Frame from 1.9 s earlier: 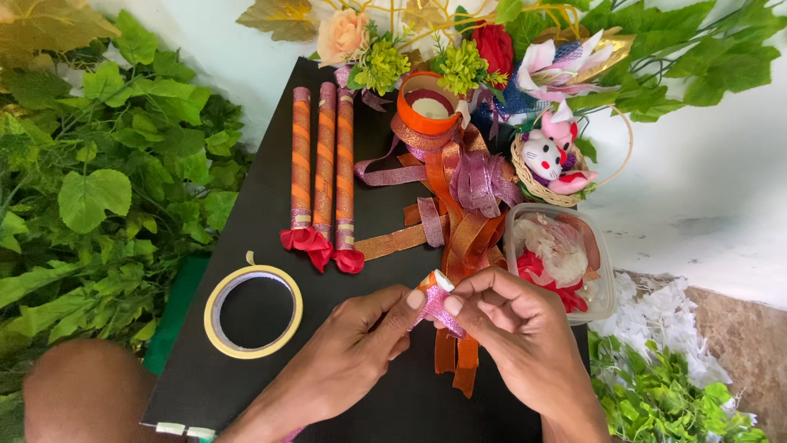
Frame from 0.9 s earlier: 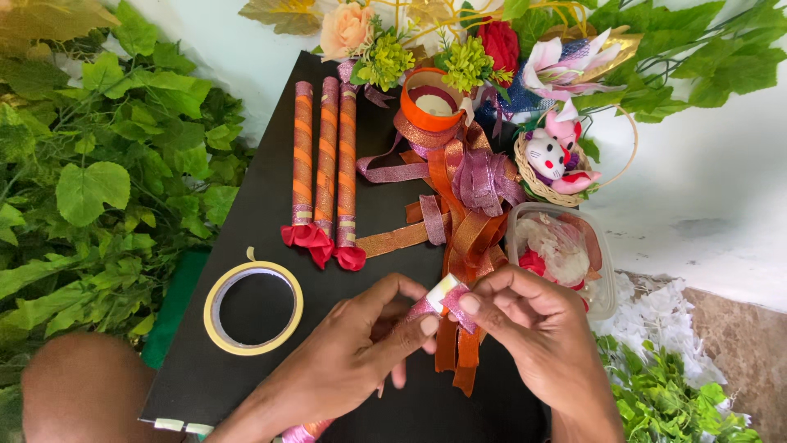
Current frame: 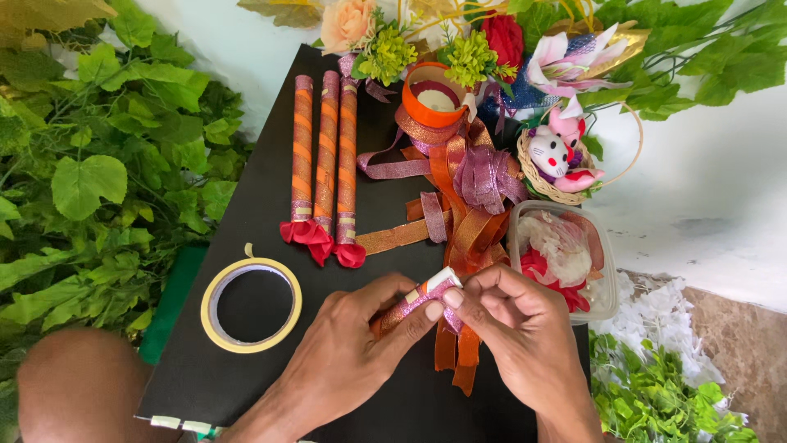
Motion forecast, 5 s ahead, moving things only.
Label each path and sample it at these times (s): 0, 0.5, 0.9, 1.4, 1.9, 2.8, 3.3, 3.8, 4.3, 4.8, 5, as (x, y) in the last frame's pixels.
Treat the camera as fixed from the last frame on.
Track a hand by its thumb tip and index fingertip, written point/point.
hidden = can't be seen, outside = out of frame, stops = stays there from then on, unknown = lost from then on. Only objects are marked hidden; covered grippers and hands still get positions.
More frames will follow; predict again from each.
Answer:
orange ribbon-wrapped stick: (381, 325) (377, 327) (378, 328) (372, 325) (374, 323) (345, 308) (358, 324) (364, 333) (366, 354) stops
pink glitter ribbon strip: (448, 308) (437, 311) (440, 312) (434, 310) (435, 306) (414, 294) (425, 313) (425, 335) (411, 324) stops
small piece of masking tape: hidden hidden hidden hidden hidden hidden outside outside (429, 362) (422, 343) (424, 342)
left hand: (441, 306)/(423, 322) (434, 309)/(398, 341) (437, 313)/(414, 335) (434, 307)/(406, 338) (435, 307)/(391, 341) (408, 294)/(364, 337) (413, 318)/(405, 329) (416, 328)/(380, 359) (424, 350)/(373, 384) (431, 347)/(367, 376) (431, 346)/(370, 375)
right hand: (451, 298)/(463, 311) (446, 306)/(448, 282) (448, 310)/(437, 277) (443, 310)/(435, 277) (442, 308)/(435, 272) (486, 379)/(488, 374) outside outside (430, 360)/(437, 359) (426, 353)/(435, 352) (427, 355)/(433, 349)

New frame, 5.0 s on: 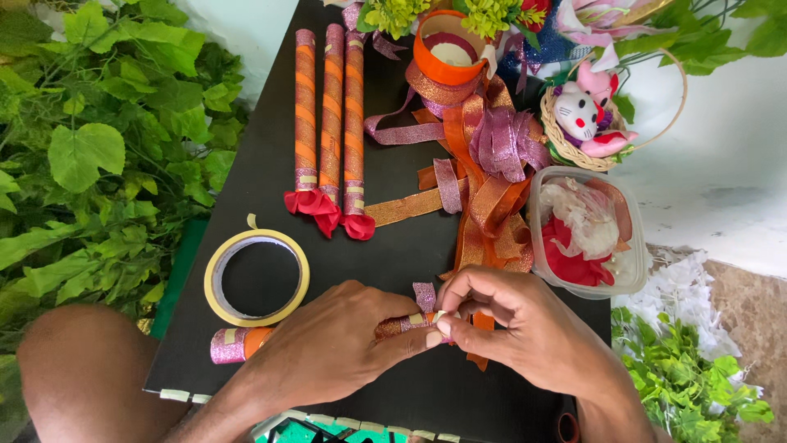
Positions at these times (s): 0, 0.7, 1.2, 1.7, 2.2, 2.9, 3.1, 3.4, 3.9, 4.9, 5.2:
orange ribbon-wrapped stick: (381, 329) (386, 326) (387, 318) (399, 323) (402, 341) (408, 348) (409, 349) (426, 356) (423, 335) (423, 353) (432, 350)
pink glitter ribbon strip: (424, 297) (425, 294) (429, 291) (465, 289) (454, 297) (459, 306) (460, 307) (469, 305) (465, 288) (465, 298) (466, 288)
small piece of masking tape: (439, 317) (444, 316) (460, 302) hidden hidden hidden hidden hidden hidden hidden hidden
left hand: (446, 323)/(382, 352) (448, 323)/(439, 348) (452, 312)/(449, 338) (452, 287)/(436, 329) (458, 273)/(461, 329) (460, 277)/(466, 341) (461, 282)/(466, 342) (460, 286)/(477, 358) (453, 280)/(437, 340) (458, 277)/(462, 339) (456, 291)/(459, 341)
right hand: (442, 331)/(448, 325) (447, 338)/(433, 312) (462, 320)/(444, 282) (463, 304)/(467, 310) (465, 306)/(469, 319) (471, 311)/(491, 331) (472, 313)/(463, 297) (482, 309)/(467, 290) (471, 302)/(481, 318) (477, 302)/(456, 286) (470, 300)/(454, 292)

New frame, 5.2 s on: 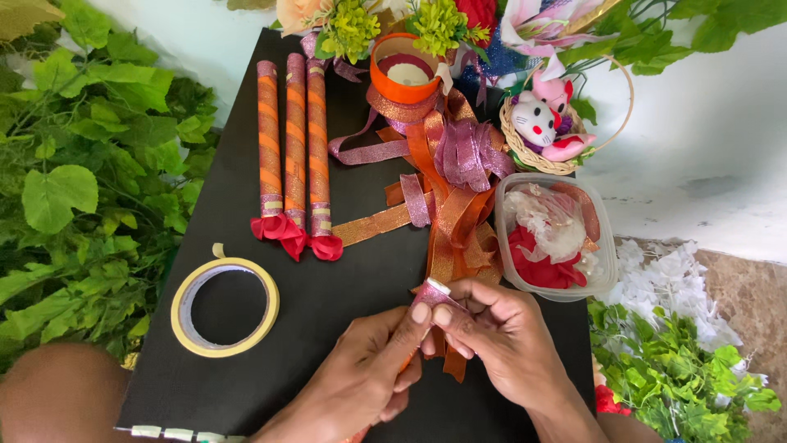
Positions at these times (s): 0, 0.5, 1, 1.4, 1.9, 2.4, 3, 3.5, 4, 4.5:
pink glitter ribbon strip: (433, 299) (430, 302) (431, 306) (431, 312) (435, 313) (428, 310) (426, 313) (434, 322) (428, 306) (427, 316)
left hand: (421, 303)/(429, 352) (422, 295)/(419, 351) (429, 294)/(418, 357) (429, 295)/(415, 359) (426, 308)/(418, 367) (419, 292)/(413, 357) (423, 291)/(408, 361) (420, 304)/(441, 374) (420, 308)/(415, 362) (421, 299)/(413, 364)
right hand: (436, 311)/(422, 304) (441, 307)/(448, 328) (441, 311)/(451, 327) (443, 316)/(426, 300) (436, 325)/(432, 329) (439, 317)/(446, 335) (436, 318)/(447, 338) (442, 324)/(431, 324) (434, 322)/(441, 337) (439, 321)/(445, 339)

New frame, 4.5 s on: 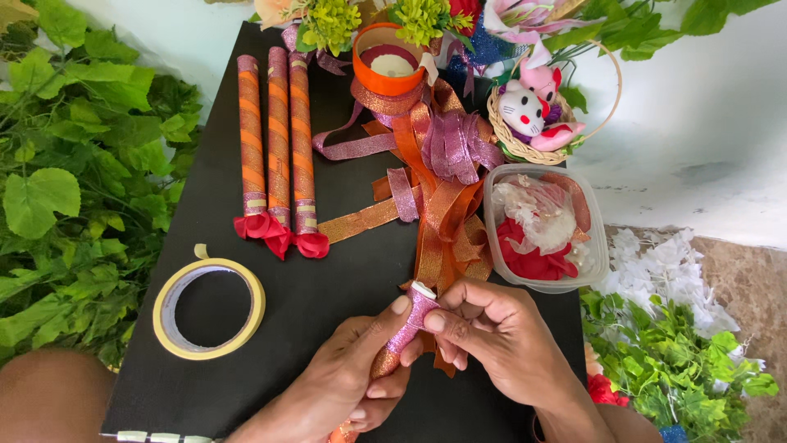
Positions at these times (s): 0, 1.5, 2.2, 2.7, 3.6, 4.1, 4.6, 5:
orange ribbon-wrapped stick: (382, 365) (380, 358) (379, 362) (386, 380) (380, 362) (382, 367) (386, 388) (374, 400)
pink glitter ribbon strip: (414, 313) (410, 307) (409, 314) (415, 321) (408, 312) (412, 319) (422, 322) (426, 331)
left hand: (408, 295)/(401, 361) (397, 289)/(402, 348) (400, 288)/(403, 354) (402, 294)/(422, 362) (403, 294)/(415, 351) (408, 298)/(417, 361) (414, 319)/(417, 373) (412, 330)/(418, 378)
right hand: (427, 317)/(434, 335) (424, 313)/(437, 335) (425, 316)/(436, 334) (426, 322)/(422, 326) (422, 314)/(434, 337) (425, 321)/(419, 320) (424, 330)/(414, 329) (447, 350)/(435, 332)

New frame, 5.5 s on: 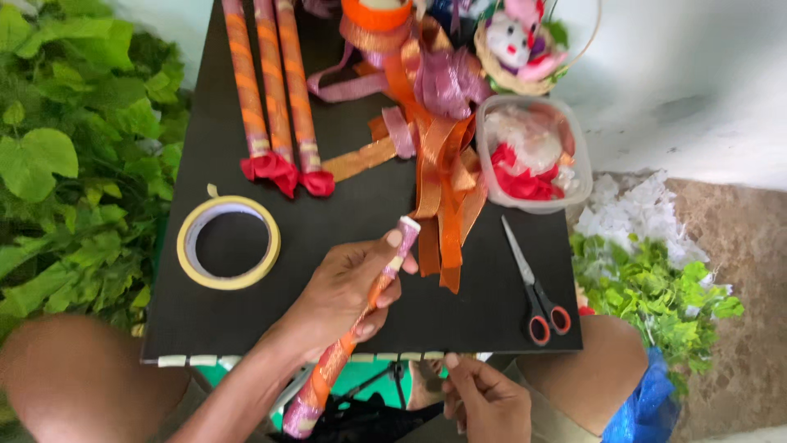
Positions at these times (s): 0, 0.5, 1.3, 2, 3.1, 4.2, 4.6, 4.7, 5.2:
orange ribbon-wrapped stick: (354, 327) (357, 334) (386, 326) (391, 325) (386, 330) (394, 342) (398, 348) stops
pink glitter ribbon strip: (405, 240) (405, 243) (404, 255) (406, 254) (410, 280) (413, 293) (421, 297) (422, 297) (427, 299)
red fabric flower: hidden hidden hidden hidden hidden (517, 179) (519, 189) (526, 185) (534, 168)
small piece of masking tape: (433, 356) (430, 362) (412, 253) hidden (419, 284) (429, 284) (437, 291) (437, 290) (443, 292)
left hand: (398, 235)/(412, 279) (399, 237)/(411, 279) (404, 250)/(415, 295) (407, 258)/(408, 307) (414, 264)/(395, 330) (408, 268)/(431, 312) (417, 272)/(436, 316) (415, 274)/(436, 318) (424, 277)/(445, 321)
right hand: (450, 358)/(440, 373) (440, 354)/(434, 368) (422, 256)/(414, 270) (415, 257)/(416, 277) (418, 278)/(402, 272) (534, 186)/(534, 186) (545, 185)/(544, 181) (553, 181)/(551, 175) (570, 159)/(576, 149)

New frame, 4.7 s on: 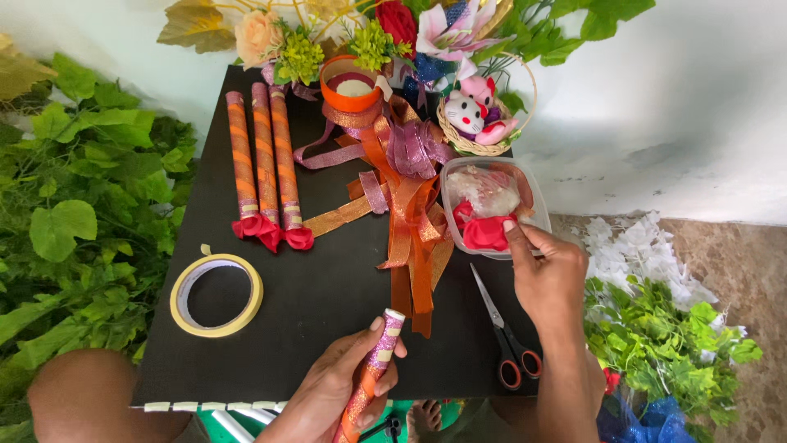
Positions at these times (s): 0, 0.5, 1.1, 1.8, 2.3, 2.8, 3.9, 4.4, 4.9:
orange ribbon-wrapped stick: (365, 388) (369, 388) (367, 388) (370, 400) (364, 420) (373, 422) (371, 399) (344, 372) (351, 388)
pink glitter ribbon strip: (387, 338) (392, 340) (390, 342) (394, 353) (381, 399) hidden (379, 393) (354, 362) (358, 381)
red fabric flower: (487, 233) (490, 218) (489, 222) (437, 308) (413, 360) (410, 375) (399, 352) (382, 328) (386, 347)
red fabric flower: hidden hidden hidden hidden (483, 297) (483, 297) (562, 181) (492, 177) (492, 177)
left hand: (381, 317)/(401, 359) (388, 320)/(410, 362) (386, 318)/(407, 361) (389, 327)/(417, 376) (370, 341)/(401, 414) (398, 364)/(404, 412) (393, 342)/(394, 398) (375, 318)/(369, 371) (381, 376)/(385, 375)
right hand: (508, 229)/(510, 222) (518, 209)/(525, 200) (514, 214)/(519, 208) (444, 313)/(452, 298) (412, 348)/(415, 332) (414, 357)/(405, 339) (559, 183)/(558, 183) (535, 200)/(518, 172) (520, 229)/(522, 221)

